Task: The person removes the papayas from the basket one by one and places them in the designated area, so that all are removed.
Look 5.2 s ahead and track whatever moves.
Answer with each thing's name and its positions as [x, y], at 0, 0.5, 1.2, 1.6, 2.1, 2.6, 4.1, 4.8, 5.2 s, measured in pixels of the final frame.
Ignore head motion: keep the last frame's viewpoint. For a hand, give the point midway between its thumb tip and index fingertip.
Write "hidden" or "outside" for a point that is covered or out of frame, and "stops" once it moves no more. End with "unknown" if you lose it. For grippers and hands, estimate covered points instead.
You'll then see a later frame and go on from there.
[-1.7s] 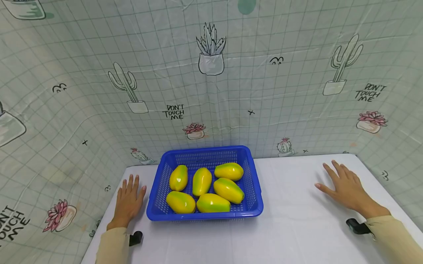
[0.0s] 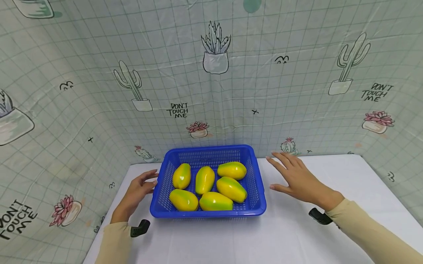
yellow-green papaya: [232, 189] [232, 189] [232, 189] [232, 189] [231, 190] [231, 190] [234, 184] [255, 170] [275, 169]
right hand: [269, 172] [254, 173] [238, 181] [231, 185] [229, 188] [230, 190] [233, 184] [254, 170] [273, 168]

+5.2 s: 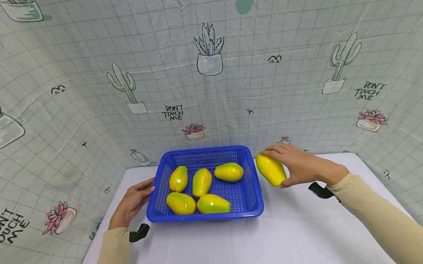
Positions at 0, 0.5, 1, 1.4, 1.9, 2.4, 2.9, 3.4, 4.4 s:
yellow-green papaya: [271, 169] [288, 173] [292, 177] [293, 180] [293, 186] [294, 188] [293, 191] [285, 201] [285, 201]
right hand: [270, 169] [286, 170] [289, 174] [289, 175] [289, 177] [289, 177] [288, 176] [287, 173] [272, 165]

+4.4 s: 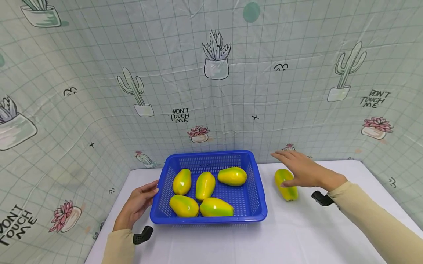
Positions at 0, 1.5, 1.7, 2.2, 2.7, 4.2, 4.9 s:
yellow-green papaya: [217, 208] [217, 208] [217, 208] [217, 208] [217, 208] [217, 208] [232, 189]
right hand: [276, 169] [233, 181] [228, 186] [222, 196] [217, 205] [218, 207] [231, 187]

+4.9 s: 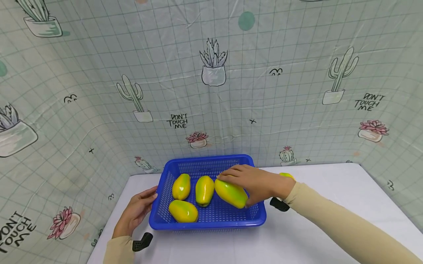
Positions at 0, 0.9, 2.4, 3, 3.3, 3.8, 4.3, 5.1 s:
yellow-green papaya: [231, 193] [276, 176] [315, 183] [312, 185] [310, 184] [307, 186] [305, 179] [305, 179]
right hand: [230, 191] [278, 176] [314, 182] [310, 185] [309, 186] [307, 186] [307, 184] [281, 170]

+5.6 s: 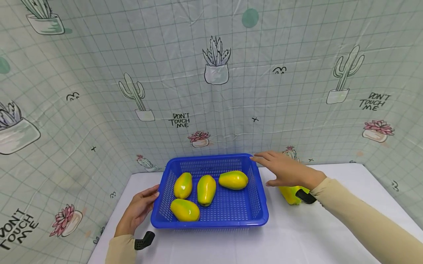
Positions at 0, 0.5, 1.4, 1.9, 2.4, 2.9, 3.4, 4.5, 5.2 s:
yellow-green papaya: [233, 180] [233, 180] [233, 180] [231, 181] [233, 185] [233, 189] [237, 190] [241, 177] [264, 171]
right hand: [259, 171] [243, 174] [229, 179] [231, 182] [235, 185] [234, 189] [236, 192] [240, 179] [261, 173]

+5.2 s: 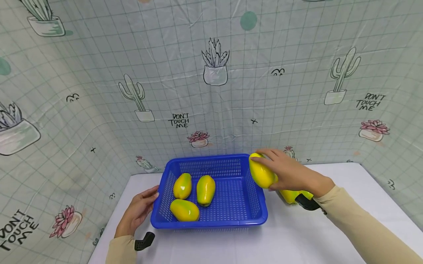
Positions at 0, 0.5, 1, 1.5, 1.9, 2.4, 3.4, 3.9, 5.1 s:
yellow-green papaya: [262, 171] [288, 172] [313, 175] [325, 176] [333, 178] [333, 185] [330, 188] [328, 187] [329, 190]
right hand: [260, 173] [286, 174] [309, 179] [322, 179] [329, 180] [329, 186] [325, 188] [325, 188] [295, 166]

